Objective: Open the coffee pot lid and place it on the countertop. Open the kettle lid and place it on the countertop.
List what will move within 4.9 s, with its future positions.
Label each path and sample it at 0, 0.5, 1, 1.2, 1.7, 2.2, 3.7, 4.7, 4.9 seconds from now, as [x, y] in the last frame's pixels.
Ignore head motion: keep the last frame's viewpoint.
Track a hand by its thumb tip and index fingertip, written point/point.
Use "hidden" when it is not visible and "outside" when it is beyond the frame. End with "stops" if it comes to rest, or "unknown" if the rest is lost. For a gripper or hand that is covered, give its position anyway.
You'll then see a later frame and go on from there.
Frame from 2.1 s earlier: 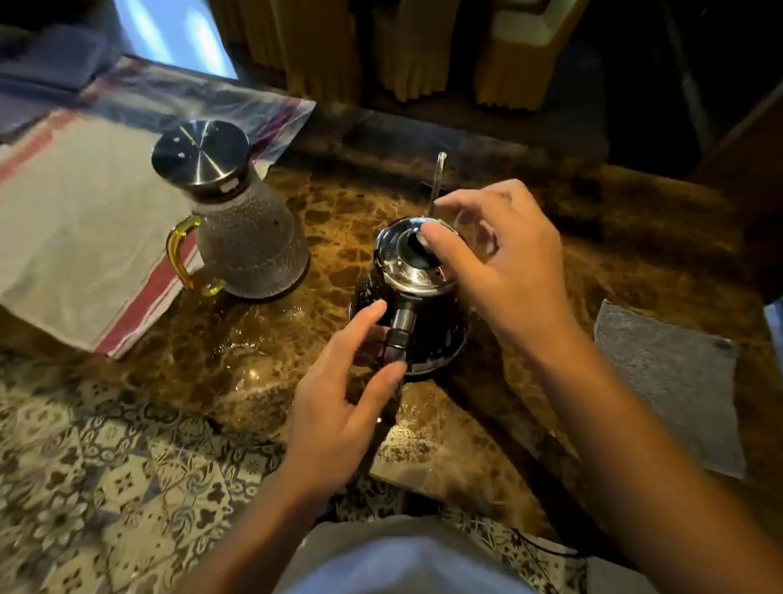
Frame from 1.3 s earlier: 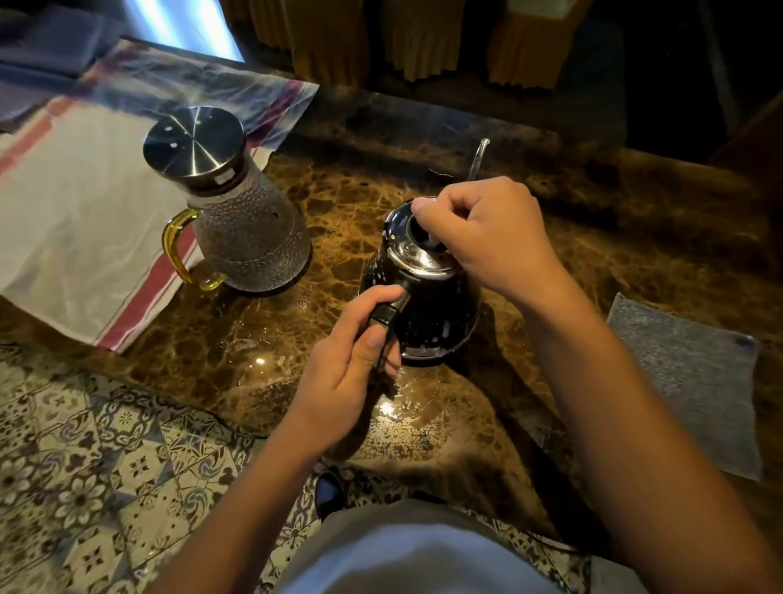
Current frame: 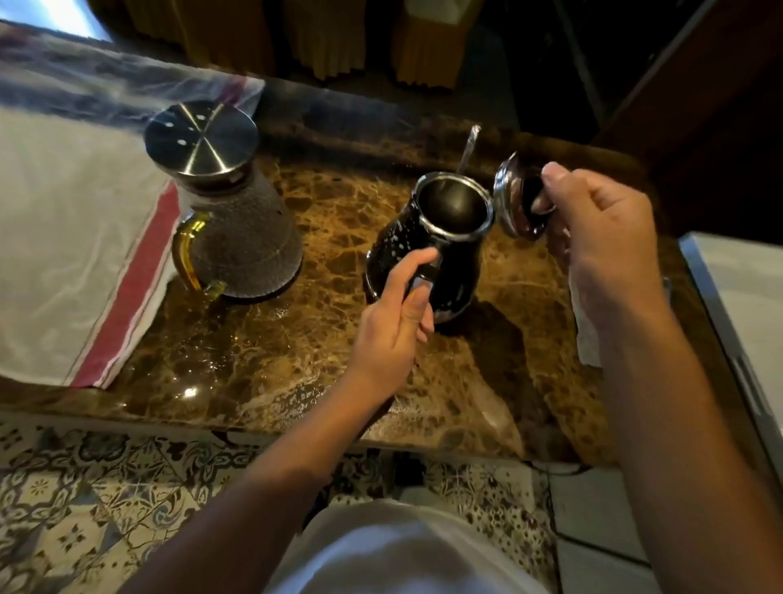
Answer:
black gooseneck coffee pot: [431, 249] [442, 244] [447, 241] [449, 243] [451, 246] [428, 249] stops
small chrome coffee pot lid with black knob: [520, 196] [544, 331] [512, 391] [506, 400] [508, 401] [501, 400] stops
textured glass kettle with yellow handle: [235, 233] [235, 233] [235, 233] [235, 233] [235, 233] [235, 233] [231, 208] stops
flat round steel kettle lid: [202, 141] [202, 141] [202, 141] [202, 141] [202, 141] [202, 141] [233, 82] [310, 358] [304, 368]
left hand: [420, 286]/[429, 248] [435, 276]/[441, 236] [431, 277]/[426, 240] [434, 276]/[426, 238] [442, 277]/[435, 239] [201, 248]/[155, 194] [186, 250]/[188, 211] stops
right hand: [552, 164]/[531, 207] [561, 320]/[543, 337] [517, 378]/[521, 406] [506, 393]/[516, 412] [514, 368]/[516, 386] [423, 198]/[417, 198] [181, 86]/[213, 45] [265, 380]/[293, 310] [256, 396]/[287, 320]

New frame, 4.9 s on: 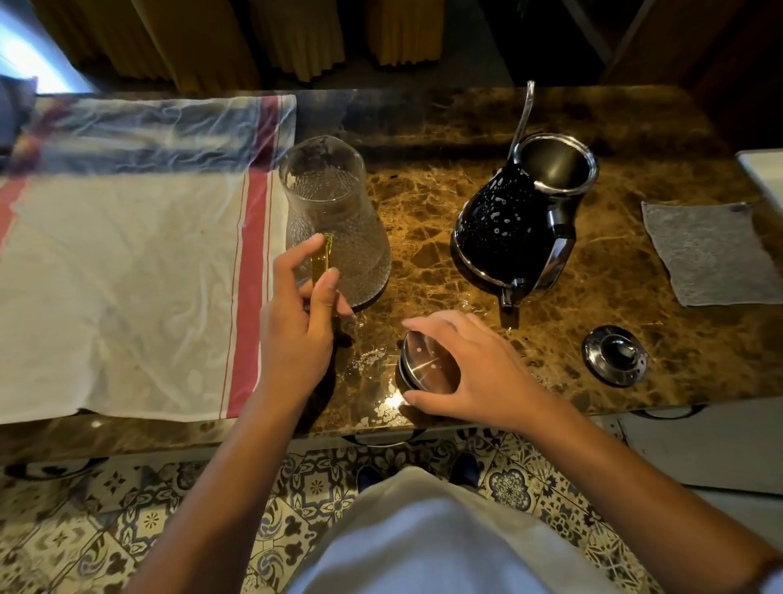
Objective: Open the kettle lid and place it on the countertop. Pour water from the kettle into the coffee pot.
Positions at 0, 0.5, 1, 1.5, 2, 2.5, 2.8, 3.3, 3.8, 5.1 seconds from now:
black gooseneck coffee pot: [521, 224] [521, 224] [521, 218] [514, 212] [513, 209] [515, 208] stops
textured glass kettle with yellow handle: [338, 228] [337, 228] [340, 227] [343, 237] [360, 226] [396, 199] [409, 199] [424, 194] [423, 190] [422, 180]
left hand: [330, 271]/[314, 237] [329, 272]/[315, 239] [321, 263]/[315, 235] [295, 273]/[324, 296] [318, 197]/[339, 240] [372, 127]/[382, 177] [426, 113]/[367, 177] [476, 99]/[406, 143] [492, 85]/[414, 126] [524, 83]/[428, 101]
right hand: [405, 395]/[406, 320] [392, 396]/[401, 326] [567, 228]/[529, 256] [566, 207]/[563, 257] [563, 208]/[561, 259] [563, 207]/[557, 261] [561, 210]/[554, 262] [579, 208]/[544, 268] stops

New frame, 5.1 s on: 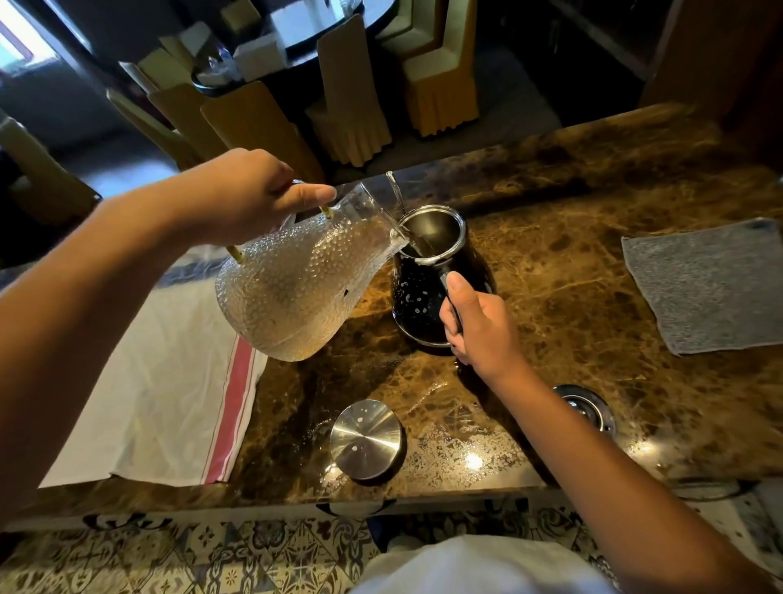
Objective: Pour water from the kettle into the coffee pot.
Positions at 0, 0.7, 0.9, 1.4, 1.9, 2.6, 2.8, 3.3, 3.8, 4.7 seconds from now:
textured glass kettle with yellow handle: [308, 274] [308, 274] [308, 273] [307, 272] [307, 274] [307, 272] [307, 272] [306, 266] [304, 267] [247, 300]
left hand: [336, 196]/[292, 217] [346, 199]/[293, 219] [349, 208]/[297, 217] [350, 210]/[296, 214] [349, 210]/[297, 214] [351, 208]/[287, 218] [351, 209]/[290, 219] [354, 206]/[302, 207] [350, 201]/[291, 212] [219, 263]/[207, 313]
right hand: [452, 277]/[457, 337] [452, 278]/[458, 338] [452, 278]/[457, 337] [453, 279]/[457, 338] [451, 278]/[456, 338] [452, 279]/[457, 338] [454, 280]/[456, 338] [452, 279]/[457, 338] [449, 279]/[457, 336] [389, 371]/[418, 324]

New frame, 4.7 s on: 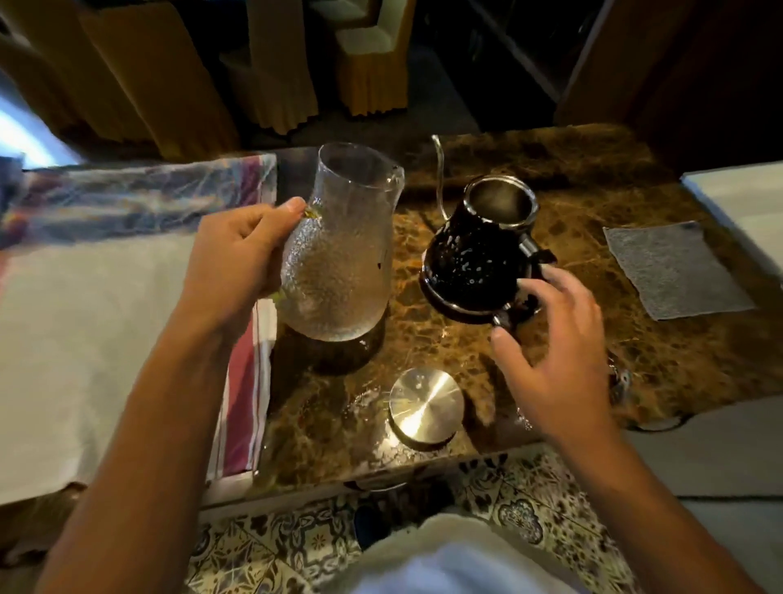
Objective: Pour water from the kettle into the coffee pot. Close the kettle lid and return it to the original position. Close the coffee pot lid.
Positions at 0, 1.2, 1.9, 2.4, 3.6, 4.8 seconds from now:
small chrome coffee pot lid with black knob: [617, 380] [617, 380] [617, 380] [617, 380] [617, 380] [595, 359]
textured glass kettle with yellow handle: [341, 251] [306, 300] [305, 311] [305, 318] [314, 316] [318, 313]
flat round steel kettle lid: [426, 405] [405, 313] [271, 235] [275, 253] [287, 253] [286, 253]
left hand: [299, 206]/[301, 262] [259, 319]/[275, 362] [268, 334]/[296, 369] [268, 334]/[297, 374] [296, 336]/[330, 348] [537, 282]/[530, 288]
right hand: [499, 330]/[518, 285] [381, 347]/[382, 275] [239, 262]/[239, 219] [246, 270]/[242, 234] [549, 264]/[538, 258] [598, 357]/[599, 352]

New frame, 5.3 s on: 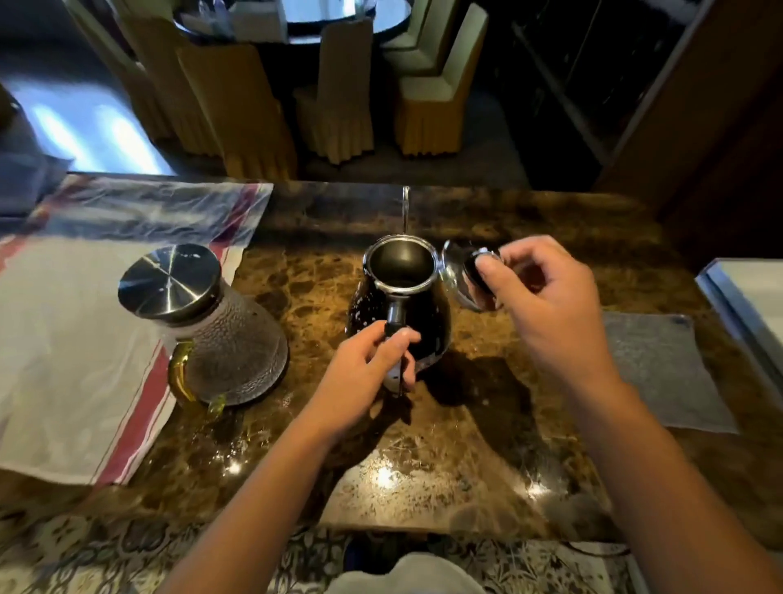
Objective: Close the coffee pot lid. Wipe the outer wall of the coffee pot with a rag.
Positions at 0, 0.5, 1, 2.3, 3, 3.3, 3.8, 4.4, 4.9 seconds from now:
black gooseneck coffee pot: [400, 301] [387, 311] [383, 310] [396, 307] [402, 323] [403, 322] [392, 342] [404, 334] [398, 328]
small chrome coffee pot lid with black knob: [473, 273] [393, 262] [394, 260] [400, 259] [423, 268] [424, 264] [423, 271] [421, 279] [422, 278]
gray square rag: [667, 370] [667, 370] [667, 370] [667, 370] [637, 352] [565, 376] [436, 304] [428, 377] [427, 341]
left hand: [411, 327]/[420, 341] [401, 329]/[411, 363] [396, 328]/[405, 366] [401, 332]/[403, 331] [450, 237]/[445, 223] [444, 232]/[442, 229] [422, 236]/[422, 235] [406, 240]/[415, 241] [409, 236]/[415, 242]
right hand: [483, 258]/[488, 274] [402, 242]/[414, 256] [388, 238]/[411, 253] [423, 281]/[429, 245] [601, 357]/[615, 353] [571, 349]/[571, 360] [450, 305]/[453, 289] [435, 367]/[445, 371] [424, 339]/[432, 323]

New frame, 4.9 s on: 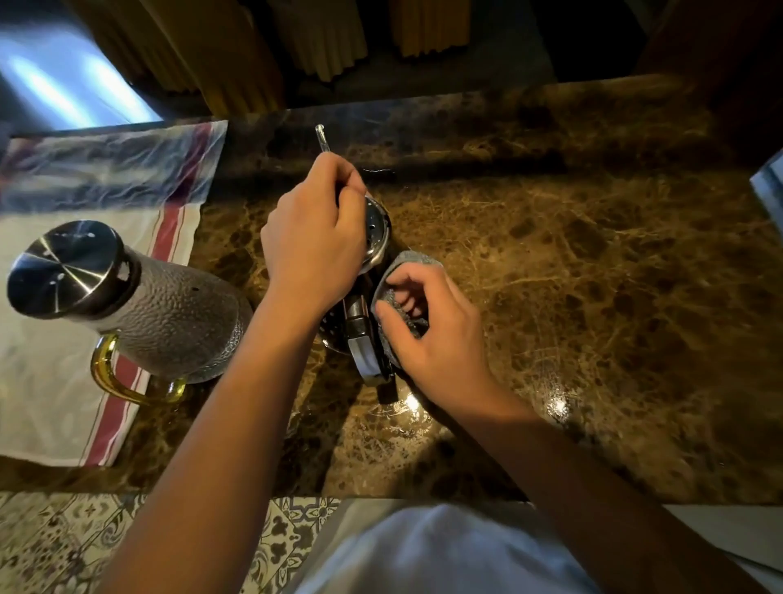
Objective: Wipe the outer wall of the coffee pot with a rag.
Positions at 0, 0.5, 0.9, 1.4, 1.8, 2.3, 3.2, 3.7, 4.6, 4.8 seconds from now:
black gooseneck coffee pot: [363, 288] [379, 287] [379, 298] [362, 316] [385, 318] [361, 341] [374, 339] [373, 331] [365, 326] [370, 316]
small chrome coffee pot lid with black knob: [373, 230] [372, 233] [374, 245] [376, 262] [377, 261] [370, 283] [368, 282] [374, 257] [371, 239] [376, 244]
gray square rag: [399, 300] [415, 353] [412, 337] [406, 327] [420, 383] [400, 361] [415, 382] [433, 333] [417, 288] [416, 306]
left hand: [349, 178]/[360, 183] [351, 179]/[361, 185] [361, 191]/[369, 196] [374, 217]/[383, 220] [372, 220]/[388, 221] [372, 245]/[392, 248] [360, 247]/[385, 242] [416, 242]/[407, 212] [403, 214]/[403, 214] [398, 212]/[401, 212]
right hand: [386, 304]/[393, 284] [402, 345]/[406, 344] [403, 337]/[407, 330] [394, 318]/[394, 304] [426, 358]/[426, 356] [398, 347]/[395, 346] [422, 364]/[426, 344] [442, 306]/[439, 293] [398, 309]/[401, 285] [406, 326]/[407, 314]

